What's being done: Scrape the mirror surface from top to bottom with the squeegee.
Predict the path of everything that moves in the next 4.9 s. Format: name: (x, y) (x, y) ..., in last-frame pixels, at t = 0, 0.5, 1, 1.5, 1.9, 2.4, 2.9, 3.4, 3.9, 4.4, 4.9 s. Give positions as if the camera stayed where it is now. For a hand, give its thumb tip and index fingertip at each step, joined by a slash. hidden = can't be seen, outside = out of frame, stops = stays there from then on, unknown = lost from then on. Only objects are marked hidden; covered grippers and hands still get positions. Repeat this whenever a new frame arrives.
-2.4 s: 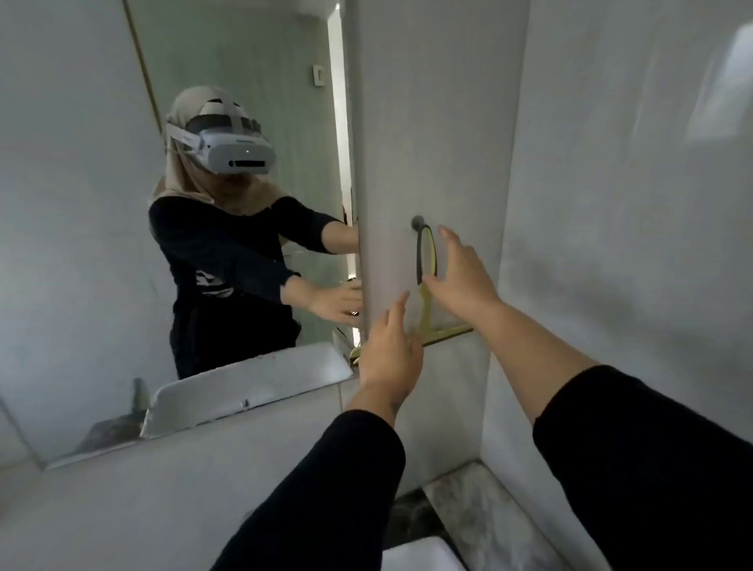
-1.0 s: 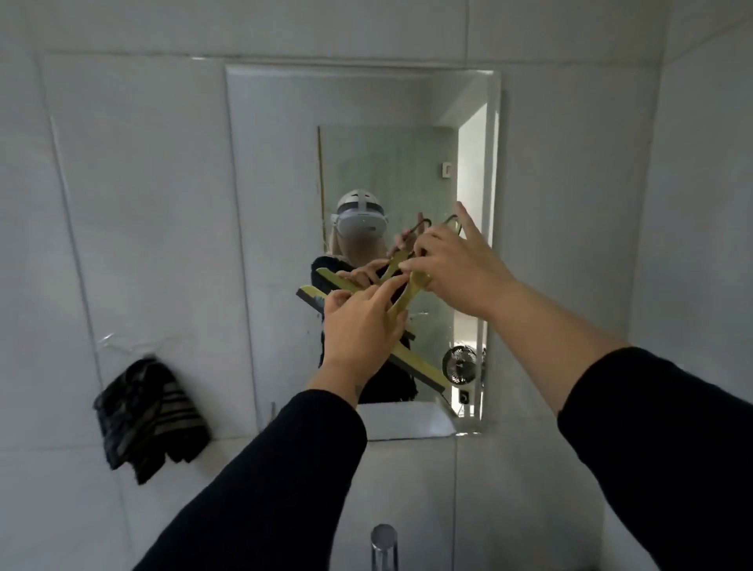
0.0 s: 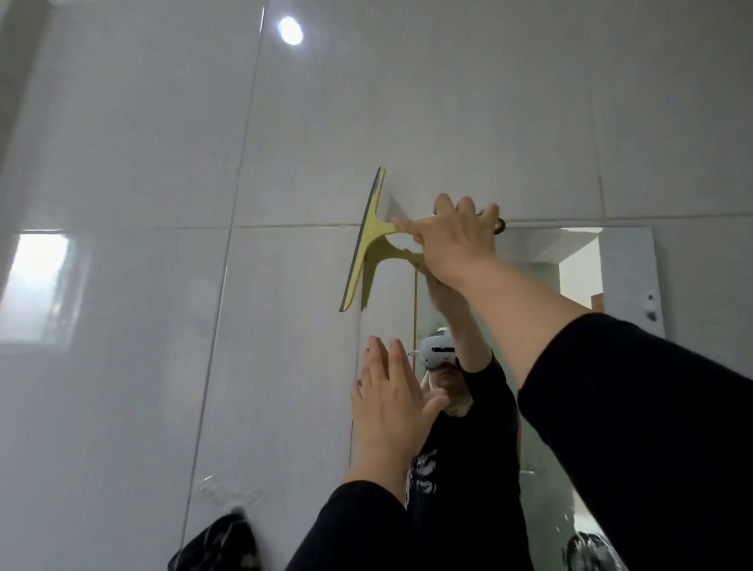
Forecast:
yellow-green squeegee: (384, 228) (429, 233) (540, 233) (624, 247) (614, 279) (479, 290) (451, 299) (538, 307) (606, 331) (522, 340) (419, 346)
left hand: (444, 385)/(388, 333) (437, 406)/(391, 340) (442, 409)/(390, 341) (443, 411)/(389, 343) (443, 412)/(389, 344) (439, 430)/(372, 369) (437, 433)/(371, 369) (435, 434)/(370, 371) (434, 437)/(371, 372) (426, 441)/(354, 385) (423, 461)/(352, 405)
right hand: (428, 227)/(390, 209) (471, 234)/(437, 211) (596, 254)/(553, 223) (655, 271)/(638, 238) (609, 310)/(616, 274) (466, 317)/(482, 283) (472, 326)/(455, 288) (562, 334)/(542, 295) (625, 370)/(612, 328) (517, 372)/(524, 334) (455, 373)/(422, 336)

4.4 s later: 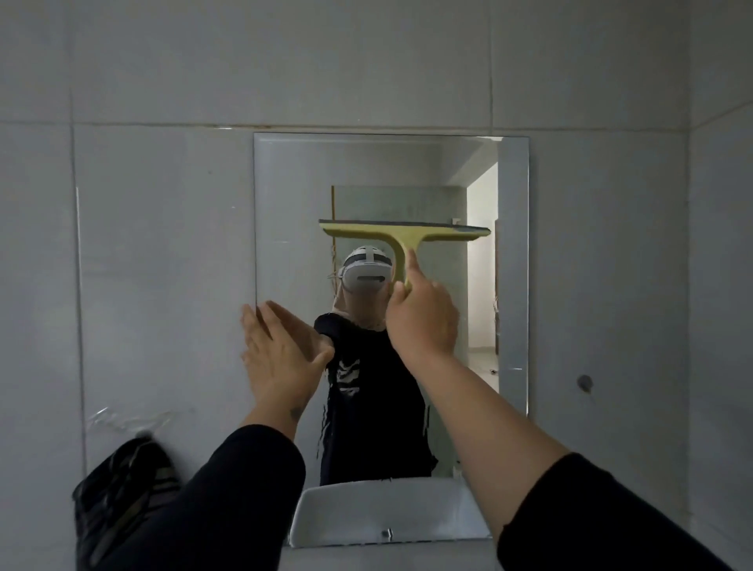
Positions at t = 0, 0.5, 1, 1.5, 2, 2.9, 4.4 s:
yellow-green squeegee: (409, 243) (315, 255) (405, 254) (469, 277) (416, 313) (384, 339) (368, 403)
left hand: (329, 346)/(254, 301) (327, 363)/(254, 321) (338, 358)/(265, 312) (338, 363)/(267, 313) (333, 362)/(268, 315) (327, 385)/(266, 329) (304, 365)/(268, 333)
right hand: (406, 273)/(414, 239) (351, 279)/(318, 246) (439, 281)/(408, 246) (481, 311)/(474, 273) (396, 343)/(417, 308) (425, 374)/(390, 333) (360, 451)/(369, 403)

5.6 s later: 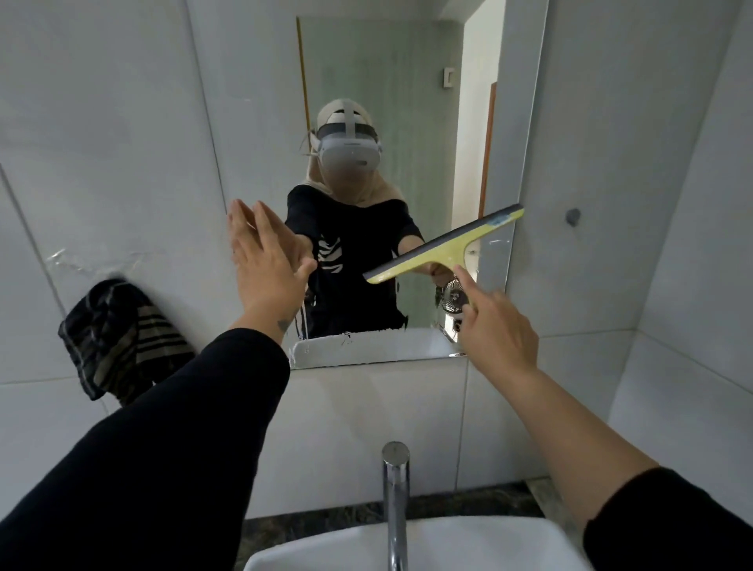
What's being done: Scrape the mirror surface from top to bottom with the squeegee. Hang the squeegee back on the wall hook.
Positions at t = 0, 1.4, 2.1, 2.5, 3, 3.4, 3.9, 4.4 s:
yellow-green squeegee: (454, 259) (347, 361) (461, 373) (467, 393) (485, 425) (548, 433) (577, 346) (572, 333)
left hand: (310, 256)/(250, 203) (308, 318)/(263, 271) (349, 340)/(330, 291) (344, 344)/(332, 292) (359, 349)/(336, 296) (519, 431)/(517, 378) (553, 356)/(557, 324) (549, 356)/(568, 301)
right hand: (469, 300)/(461, 259) (387, 375)/(362, 333) (473, 382)/(463, 343) (469, 405)/(465, 364) (484, 442)/(493, 397) (538, 447)/(545, 427) (594, 292)/(636, 283) (559, 270)/(587, 248)

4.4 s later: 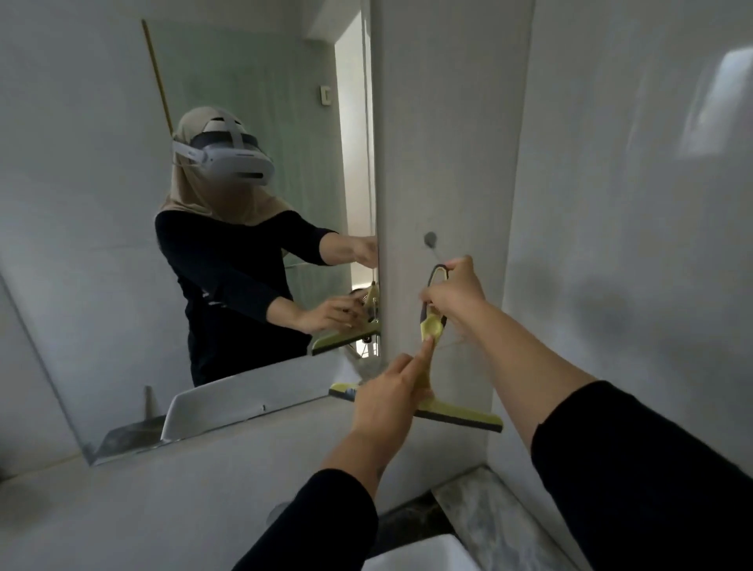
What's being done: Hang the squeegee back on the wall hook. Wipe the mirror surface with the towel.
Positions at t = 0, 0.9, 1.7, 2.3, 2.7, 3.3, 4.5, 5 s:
yellow-green squeegee: (426, 367) (431, 325) (348, 219) stops
dark plaid towel: outside outside outside outside outside outside outside (313, 47)
left hand: (421, 381)/(429, 326) (418, 362)/(427, 322) outside outside outside outside (57, 139)/outside (65, 141)/outside
right hand: (421, 295)/(443, 271) (424, 296)/(445, 261) (13, 458)/(10, 430) outside outside outside outside outside

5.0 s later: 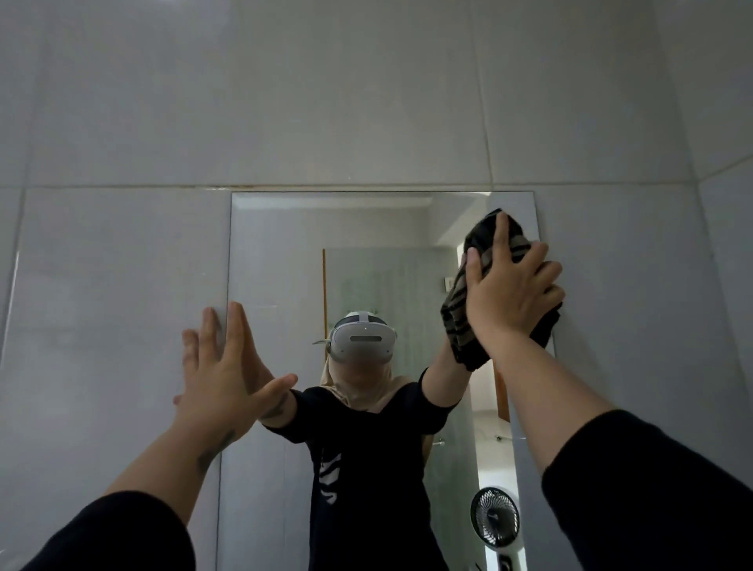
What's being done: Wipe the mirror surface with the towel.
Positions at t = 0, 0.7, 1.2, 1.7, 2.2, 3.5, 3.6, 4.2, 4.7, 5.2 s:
dark plaid towel: (497, 292) (268, 337) (420, 355) (526, 410) (384, 398) (509, 490) (527, 495) (447, 520) (294, 558) outside
left hand: (298, 375)/(222, 301) (264, 420)/(198, 362) (264, 422)/(206, 367) (267, 424)/(207, 368) (258, 407)/(212, 369) (259, 526)/(212, 464) (266, 525)/(214, 464) (263, 523)/(214, 463) (244, 519)/(216, 462) outside/(248, 550)
right hand: (477, 249)/(508, 216) (227, 331)/(227, 279) (378, 326)/(389, 275) (510, 369)/(545, 335) (341, 377)/(363, 326) (470, 451)/(499, 400) (491, 453)/(526, 407) (412, 483)/(445, 434) outside/(255, 511) outside/(364, 537)

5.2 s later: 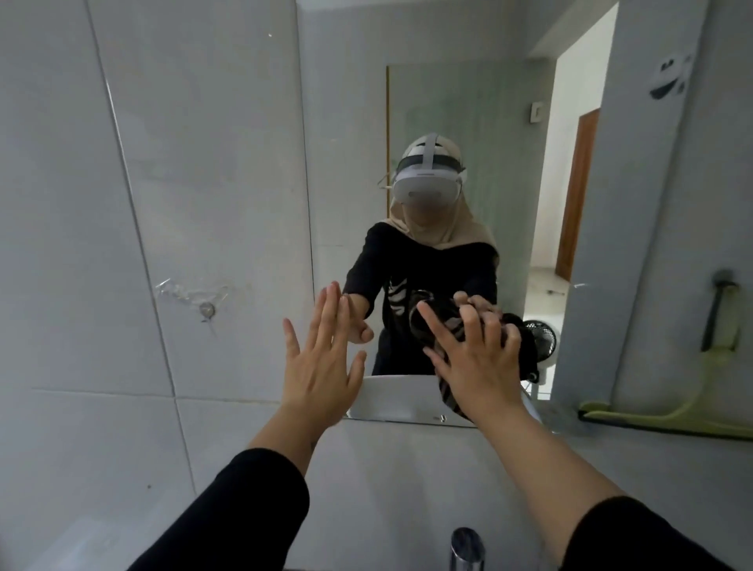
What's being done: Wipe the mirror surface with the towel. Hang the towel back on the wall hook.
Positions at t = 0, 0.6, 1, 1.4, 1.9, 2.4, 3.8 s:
dark plaid towel: (476, 353) (573, 396) (420, 373) (373, 401) (492, 435) (600, 499) (230, 375)
left hand: (362, 348)/(338, 295) (378, 353)/(344, 299) (341, 385)/(314, 330) (325, 433)/(299, 377) (377, 454)/(359, 392) (451, 469)/(443, 402) (189, 315)/(204, 307)
right hand: (430, 345)/(431, 297) (556, 371)/(606, 346) (386, 361)/(396, 316) (342, 415)/(322, 380) (450, 430)/(439, 394) (572, 471)/(610, 432) (222, 316)/(212, 302)

